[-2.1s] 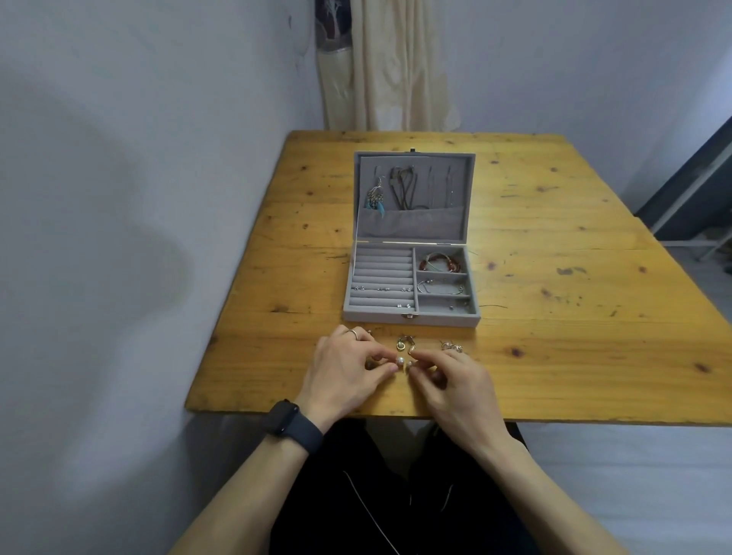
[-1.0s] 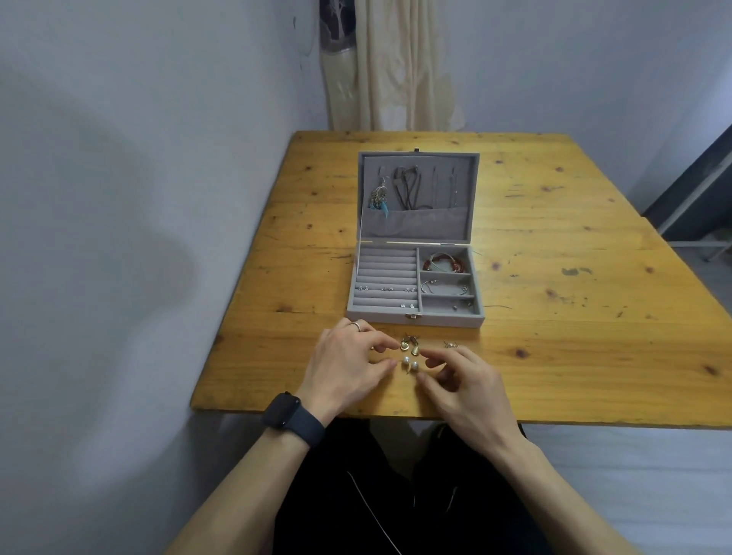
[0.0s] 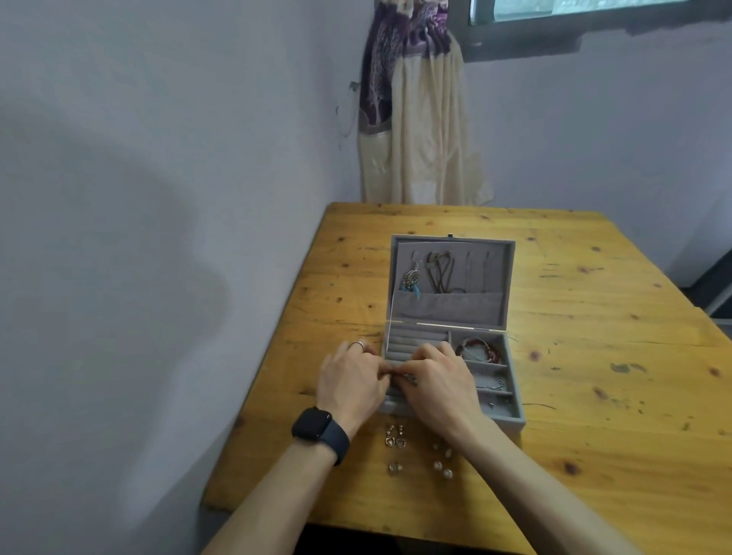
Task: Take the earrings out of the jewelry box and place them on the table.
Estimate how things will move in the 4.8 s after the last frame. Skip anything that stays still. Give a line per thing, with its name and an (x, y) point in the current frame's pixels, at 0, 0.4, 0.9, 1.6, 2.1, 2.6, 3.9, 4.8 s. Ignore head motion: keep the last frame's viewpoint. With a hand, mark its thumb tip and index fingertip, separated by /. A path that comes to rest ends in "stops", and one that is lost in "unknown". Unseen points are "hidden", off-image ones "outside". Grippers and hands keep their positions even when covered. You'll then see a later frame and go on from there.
left hand: (390, 365)/(390, 358) (393, 364)/(390, 362) (467, 450)/(463, 446) (497, 484)/(487, 476) (497, 486)/(489, 474) (497, 485)/(487, 473) (444, 369)/(440, 364) (378, 486)/(376, 485)
right hand: (392, 371)/(389, 365) (403, 366)/(406, 365) (518, 484)/(519, 478) (504, 494)/(508, 488) (506, 494)/(508, 486) (505, 494)/(507, 485) (441, 374)/(441, 371) (400, 504)/(401, 498)

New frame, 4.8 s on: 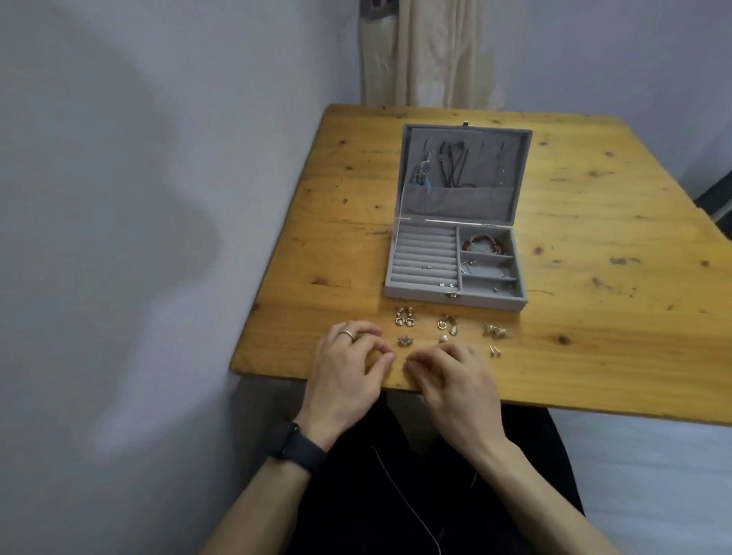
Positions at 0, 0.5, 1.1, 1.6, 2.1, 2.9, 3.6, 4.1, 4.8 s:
left hand: (390, 353)/(389, 353) (396, 358)/(393, 354) (397, 360)/(395, 355) (394, 357)/(393, 349) (422, 257)/(423, 249) (429, 259)/(424, 261) (451, 371)/(441, 366) (452, 371)/(442, 366) (452, 366)/(444, 360)
right hand: (410, 367)/(411, 362) (410, 365)/(411, 355) (408, 365)/(407, 357) (415, 367)/(415, 351) (434, 262)/(435, 253) (437, 257)/(438, 258) (452, 376)/(453, 372) (453, 375)/(453, 366) (454, 374)/(453, 366)

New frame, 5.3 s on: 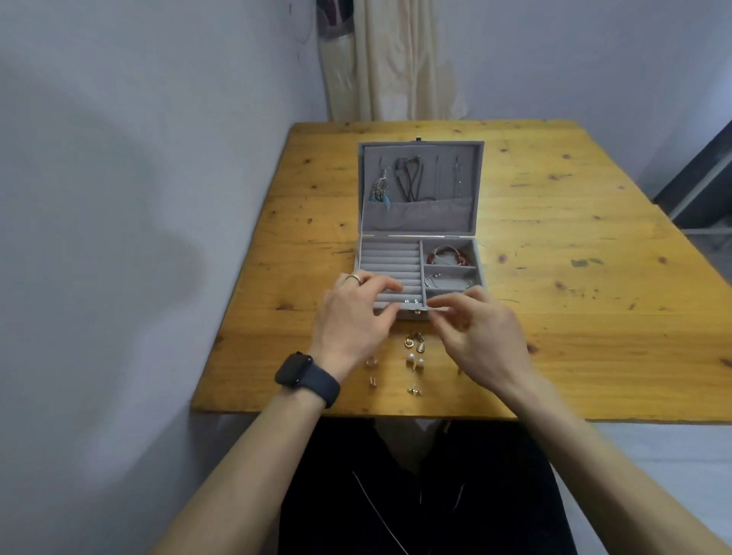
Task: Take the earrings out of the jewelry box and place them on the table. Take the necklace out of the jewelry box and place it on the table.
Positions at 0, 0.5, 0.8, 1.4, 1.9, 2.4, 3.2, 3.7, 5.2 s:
left hand: (397, 300)/(401, 287) (413, 301)/(412, 291) (411, 298)/(409, 294) (404, 293)/(397, 303) (423, 324)/(421, 325) (461, 392)/(454, 389) (462, 391)/(454, 387) (465, 388)/(457, 382) (373, 177)/(347, 143)
right hand: (429, 313)/(427, 305) (417, 305)/(409, 298) (414, 296)/(412, 297) (449, 295)/(451, 301) (480, 389)/(482, 388) (472, 395)/(475, 392) (473, 398)/(473, 389) (471, 397)/(473, 389) (387, 158)/(392, 171)

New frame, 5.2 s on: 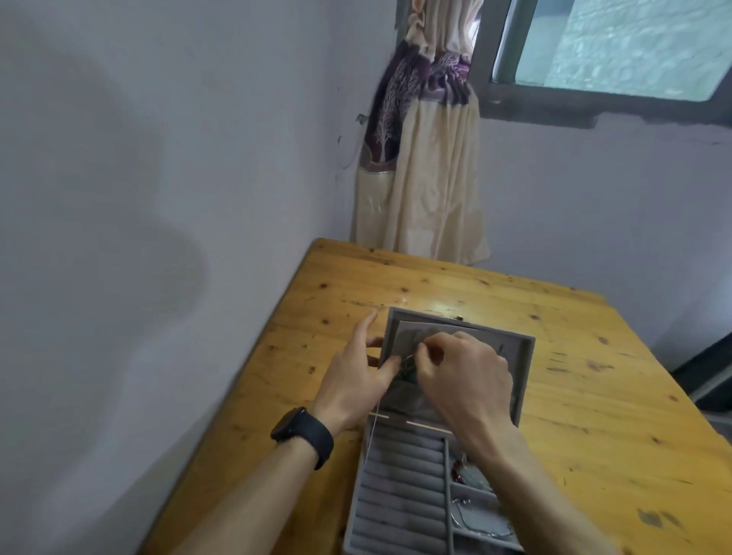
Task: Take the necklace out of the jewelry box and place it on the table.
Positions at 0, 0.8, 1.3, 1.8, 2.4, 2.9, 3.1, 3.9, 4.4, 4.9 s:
turquoise feather earring: (409, 366) (454, 368) (455, 376) (458, 379) (460, 385) outside outside outside outside outside
turquoise feather earring: hidden hidden hidden hidden (394, 427) outside outside outside outside outside
left hand: (402, 353)/(377, 305) (418, 355)/(407, 350) (420, 351)/(408, 352) (416, 341)/(409, 346) (390, 375)/(386, 351) outside outside outside outside outside
right hand: (423, 340)/(426, 351) (468, 318)/(462, 327) (467, 330)/(460, 336) (466, 333)/(461, 343) (468, 352)/(464, 354) outside outside outside outside outside

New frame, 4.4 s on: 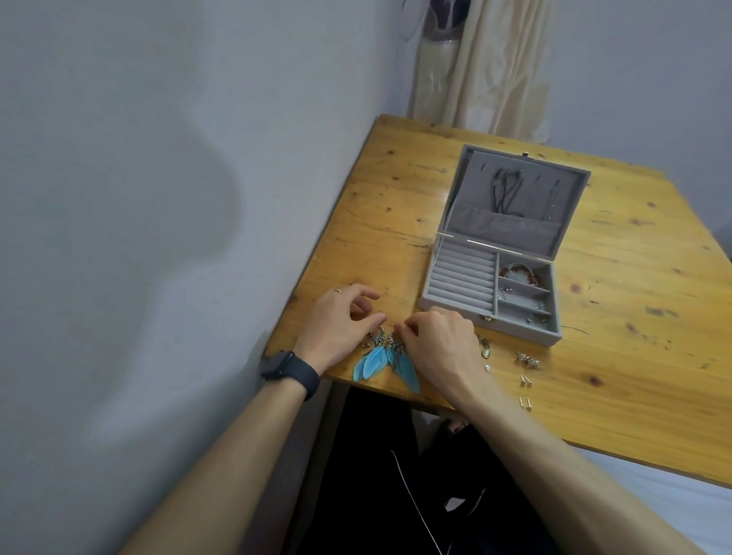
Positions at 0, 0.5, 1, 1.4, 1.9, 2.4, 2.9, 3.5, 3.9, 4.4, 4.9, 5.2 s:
brown beaded necklace: (510, 191) (510, 191) (510, 191) (510, 191) (510, 191) (510, 191) (502, 188) (516, 173) (528, 160) (590, 136) (670, 255) (673, 347)
left hand: (388, 312)/(382, 297) (377, 327)/(376, 320) (378, 325)/(379, 317) (378, 316)/(384, 301) (464, 219)/(467, 200) (494, 164)/(477, 123) (489, 156)/(476, 135) (492, 154)/(479, 132) (492, 159)/(477, 132) (631, 56)/(616, 77) (691, 131)/(699, 140) (710, 245)/(694, 257)
right hand: (397, 316)/(407, 324) (395, 330)/(396, 328) (397, 333)/(396, 326) (416, 335)/(415, 319) (516, 260)/(516, 241) (515, 200)/(516, 199) (508, 177)/(512, 187) (518, 150)/(517, 155) (546, 115)/(544, 119) (653, 25)/(654, 27) (678, 320)/(662, 337) (720, 420)/(704, 428)

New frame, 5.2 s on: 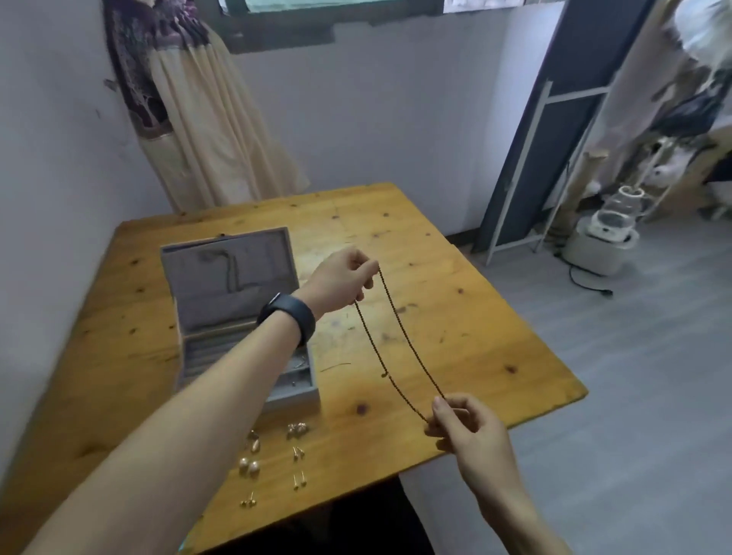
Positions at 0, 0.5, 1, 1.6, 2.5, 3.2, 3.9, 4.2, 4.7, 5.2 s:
brown beaded necklace: (396, 349) (430, 366) (418, 365) (399, 335) stops
dark cord pendant necklace: (229, 269) (229, 269) (229, 269) (229, 269) (229, 269) (225, 244) (204, 229) (219, 211) (302, 229) (414, 300)
left hand: (374, 260)/(372, 272) (402, 300)/(400, 303) (395, 300)/(393, 300) (397, 299)/(392, 295) (197, 255)/(188, 220) (189, 252)/(188, 230) (177, 172)/(193, 175) (185, 124)/(200, 128) (233, 85)/(255, 96) (360, 214)/(366, 219)
right hand: (435, 400)/(432, 411) (456, 409)/(457, 421) (443, 412)/(456, 421) (449, 417)/(453, 411) (232, 268)/(239, 258) (227, 240)/(235, 243) (188, 174)/(191, 173) (202, 141)/(209, 144) (302, 278)/(296, 294) (464, 376)/(450, 382)

